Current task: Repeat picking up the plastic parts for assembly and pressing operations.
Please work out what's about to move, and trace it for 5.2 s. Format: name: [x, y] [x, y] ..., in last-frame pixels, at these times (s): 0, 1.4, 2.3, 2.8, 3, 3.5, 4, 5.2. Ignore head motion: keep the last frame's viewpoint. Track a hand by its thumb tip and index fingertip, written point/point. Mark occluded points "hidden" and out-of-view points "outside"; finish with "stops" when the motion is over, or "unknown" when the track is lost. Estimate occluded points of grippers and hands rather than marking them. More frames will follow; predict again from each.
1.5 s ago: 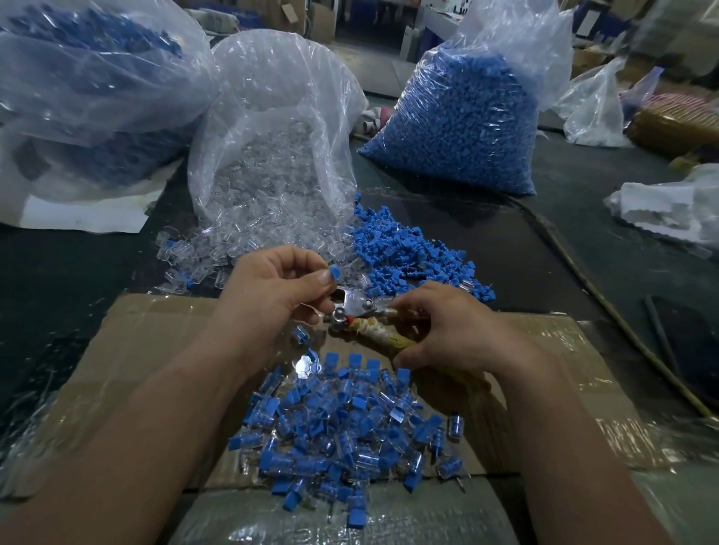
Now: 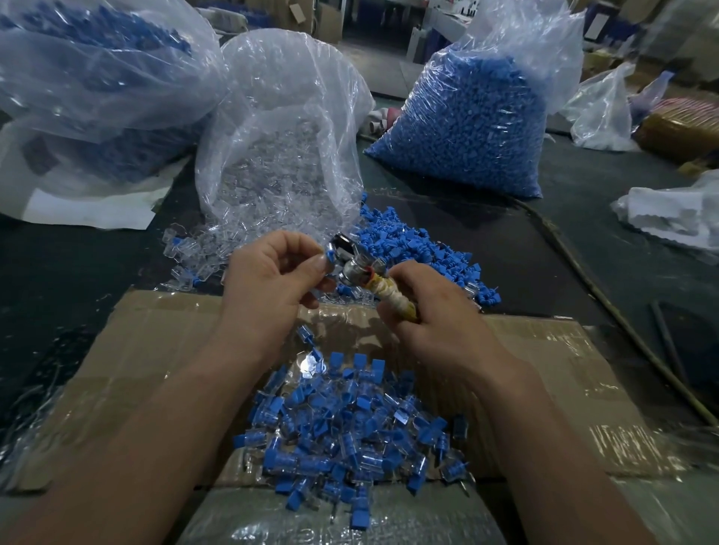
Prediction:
metal pliers with taped handle: [382, 287] [400, 329] [366, 316] [382, 327] stops
assembled blue and clear plastic piece: [330, 257] [379, 365] hidden hidden hidden hidden hidden hidden
small clear plastic shell: hidden hidden hidden [315, 266] [321, 268] [333, 278] [338, 280] [351, 288]
left hand: [321, 262]/[326, 256] [389, 345]/[392, 342] [312, 281]/[312, 274] [324, 274]/[322, 261] [329, 273]/[331, 255] [330, 284]/[338, 268] [333, 282]/[340, 271] [355, 296]/[365, 279]
right hand: [373, 310]/[378, 290] [370, 354]/[370, 301] [368, 319]/[369, 295] [428, 276]/[422, 279] [436, 274]/[430, 277] [416, 280]/[410, 276] [413, 282]/[407, 278] [349, 290]/[358, 297]

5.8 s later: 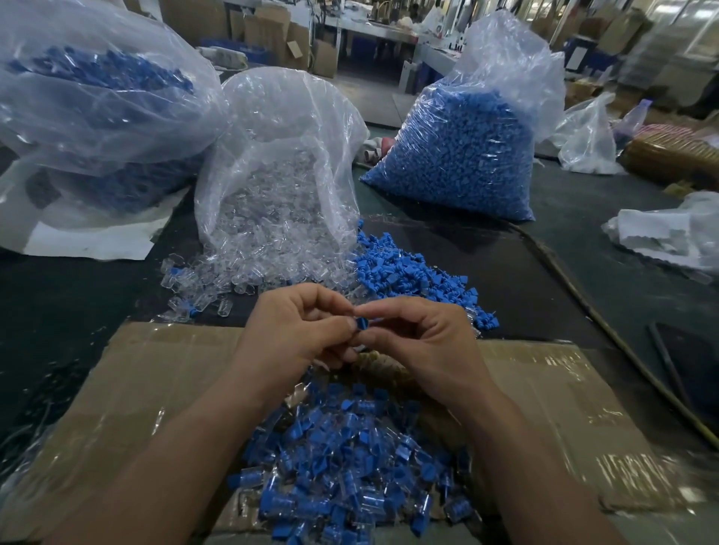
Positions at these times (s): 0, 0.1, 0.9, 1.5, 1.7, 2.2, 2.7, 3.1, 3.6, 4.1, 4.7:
metal pliers with taped handle: [380, 361] [380, 361] [380, 361] [384, 362] [383, 356] [402, 294] [378, 309] [380, 315] [380, 319] [383, 317] [395, 351]
small clear plastic shell: [354, 323] [356, 323] [345, 316] [341, 312] [339, 311] [324, 292] [326, 285] [329, 289] [328, 292] [318, 283] [378, 398]
small blue plastic insert: [362, 323] [364, 323] [350, 311] [346, 307] [344, 305] [327, 286] [325, 280] [327, 284] [327, 287] [319, 278] [383, 392]
left hand: [355, 326]/[352, 317] [359, 330]/[356, 319] [345, 318]/[346, 315] [340, 317]/[341, 313] [337, 313]/[340, 311] [321, 294]/[324, 288] [323, 289]/[326, 282] [327, 292]/[331, 288] [322, 299]/[327, 294] [313, 286]/[318, 282] [383, 389]/[378, 384]
right hand: [354, 341]/[349, 311] [353, 340]/[351, 314] [389, 323]/[395, 302] [384, 394]/[374, 320] [387, 372]/[376, 328] [404, 316]/[401, 286] [373, 333]/[372, 301] [373, 335]/[375, 322] [375, 340]/[377, 332] [382, 336]/[376, 309] [382, 389]/[393, 336]

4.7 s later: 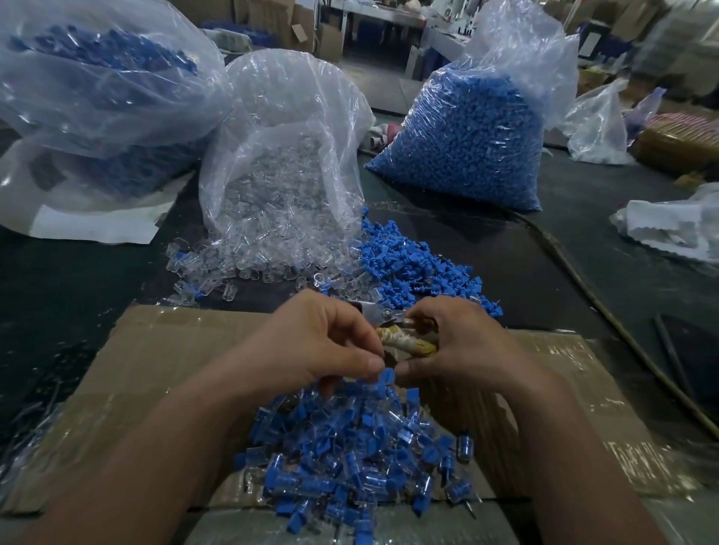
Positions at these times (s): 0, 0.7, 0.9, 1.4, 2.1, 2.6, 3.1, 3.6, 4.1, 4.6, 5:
metal pliers with taped handle: [399, 337] [391, 352] [393, 352] [389, 358] stops
small clear plastic shell: hidden hidden hidden hidden [335, 279] [345, 289] [350, 293] [356, 301] [360, 303] stops
left hand: [387, 373]/[382, 369] [300, 281]/[315, 260] [300, 294]/[313, 265] [307, 291]/[314, 276] [333, 286]/[345, 274] [343, 293]/[343, 296] [343, 300]/[351, 290] [357, 305]/[362, 292] [363, 311]/[370, 298] [358, 307]/[362, 299] [357, 307]/[363, 302]
right hand: [385, 375]/[397, 323] [389, 367]/[389, 320] [390, 363]/[389, 319] [398, 340]/[394, 319] [416, 308]/[419, 302] [408, 315]/[407, 318] [426, 280]/[428, 289] [366, 307]/[361, 298] [359, 307]/[359, 292] [364, 308]/[359, 287] [360, 309]/[366, 315]

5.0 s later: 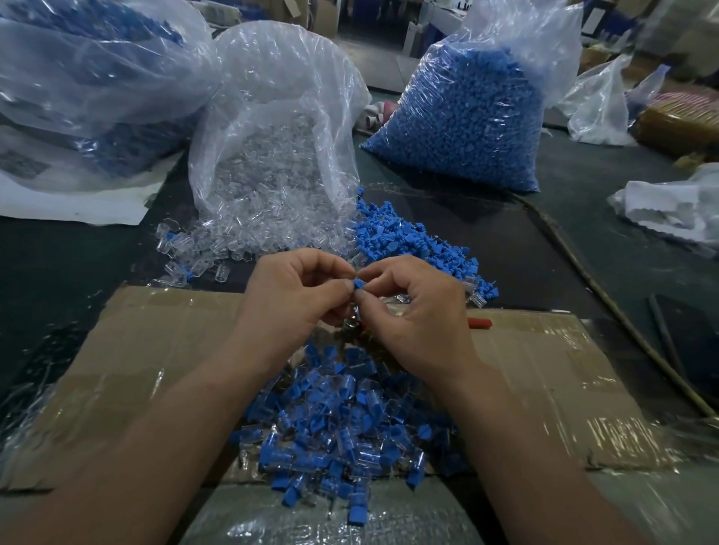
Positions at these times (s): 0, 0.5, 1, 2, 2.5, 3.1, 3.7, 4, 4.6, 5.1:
metal pliers with taped handle: [368, 334] [368, 334] [368, 334] [368, 334] [385, 331] [399, 302] [394, 287] [393, 287] [393, 296] [391, 297]
small clear plastic shell: [353, 287] [357, 297] [359, 293] [353, 294] [345, 286] [339, 277] [340, 268] [340, 266] [343, 276] [339, 275]
small blue plastic insert: [358, 283] [363, 297] [366, 293] [357, 289] [350, 281] [342, 273] [340, 262] [340, 261] [342, 272] [338, 271]
left hand: [351, 287]/[357, 280] [357, 301]/[363, 294] [360, 299]/[364, 289] [353, 295]/[356, 288] [344, 287]/[349, 282] [334, 281]/[338, 274] [333, 266]/[340, 260] [333, 267]/[339, 261] [334, 278]/[341, 272] [330, 273]/[338, 270]
right hand: [354, 289]/[360, 294] [358, 304]/[350, 274] [358, 303]/[358, 269] [370, 296]/[372, 270] [398, 367]/[387, 301] [406, 317]/[404, 314] [386, 309]/[393, 287] [387, 312]/[394, 299] [385, 316]/[391, 307] [387, 317]/[394, 315]

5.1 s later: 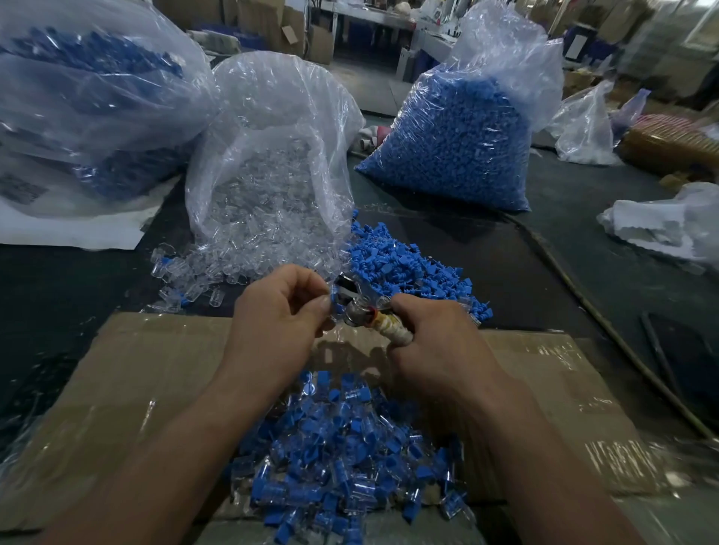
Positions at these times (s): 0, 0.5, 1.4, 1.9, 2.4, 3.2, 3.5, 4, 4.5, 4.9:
metal pliers with taped handle: [385, 321] [398, 313] [381, 361] [383, 367] stops
small clear plastic shell: [334, 300] [323, 287] hidden hidden hidden hidden hidden hidden hidden hidden
small blue plastic insert: [333, 296] [326, 281] hidden hidden hidden hidden hidden hidden hidden hidden
left hand: [324, 297]/[332, 296] [318, 289]/[319, 281] [321, 307]/[333, 305] [317, 304]/[321, 253] [317, 306]/[330, 275] [306, 301]/[316, 273] [317, 305]/[314, 290] [302, 295]/[308, 302] [355, 312]/[354, 294] [361, 321]/[361, 310]
right hand: [382, 340]/[388, 339] [390, 339]/[390, 322] [376, 388]/[375, 328] [381, 347]/[383, 332] [381, 341]/[384, 328] [383, 342]/[384, 327] [382, 341]/[383, 328] [380, 337]/[381, 323] [347, 322]/[349, 309] [352, 320]/[359, 309]

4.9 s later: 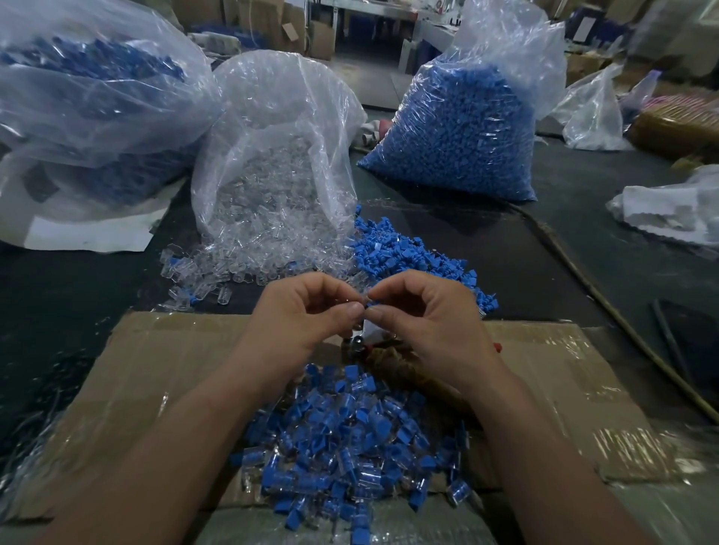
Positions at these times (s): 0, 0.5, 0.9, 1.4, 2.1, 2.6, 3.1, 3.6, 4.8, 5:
metal pliers with taped handle: [386, 360] [386, 360] [386, 360] [386, 360] [386, 360] [386, 360] [386, 360] [386, 360] [400, 326] [420, 287]
small clear plastic shell: [362, 303] [356, 295] [358, 304] [361, 301] [359, 310] [355, 312] [356, 316] [338, 298] [334, 294] [333, 289]
small blue plastic insert: hidden [364, 300] [367, 303] [368, 300] [364, 307] [361, 312] [363, 315] [343, 293] [338, 288] [337, 284]
left hand: [364, 314]/[364, 304] [362, 314]/[360, 285] [363, 316]/[362, 285] [358, 316]/[366, 293] [367, 317]/[358, 309] [359, 324]/[354, 312] [360, 326]/[361, 319] [336, 301]/[337, 298] [332, 293]/[335, 290] [331, 288]/[333, 286]
right hand: [356, 314]/[362, 303] [362, 304]/[367, 296] [368, 306]/[364, 302] [361, 318]/[365, 289] [349, 326]/[350, 297] [351, 328]/[346, 294] [355, 327]/[350, 286] [416, 347]/[414, 314] [414, 338]/[408, 336] [420, 307]/[419, 304]

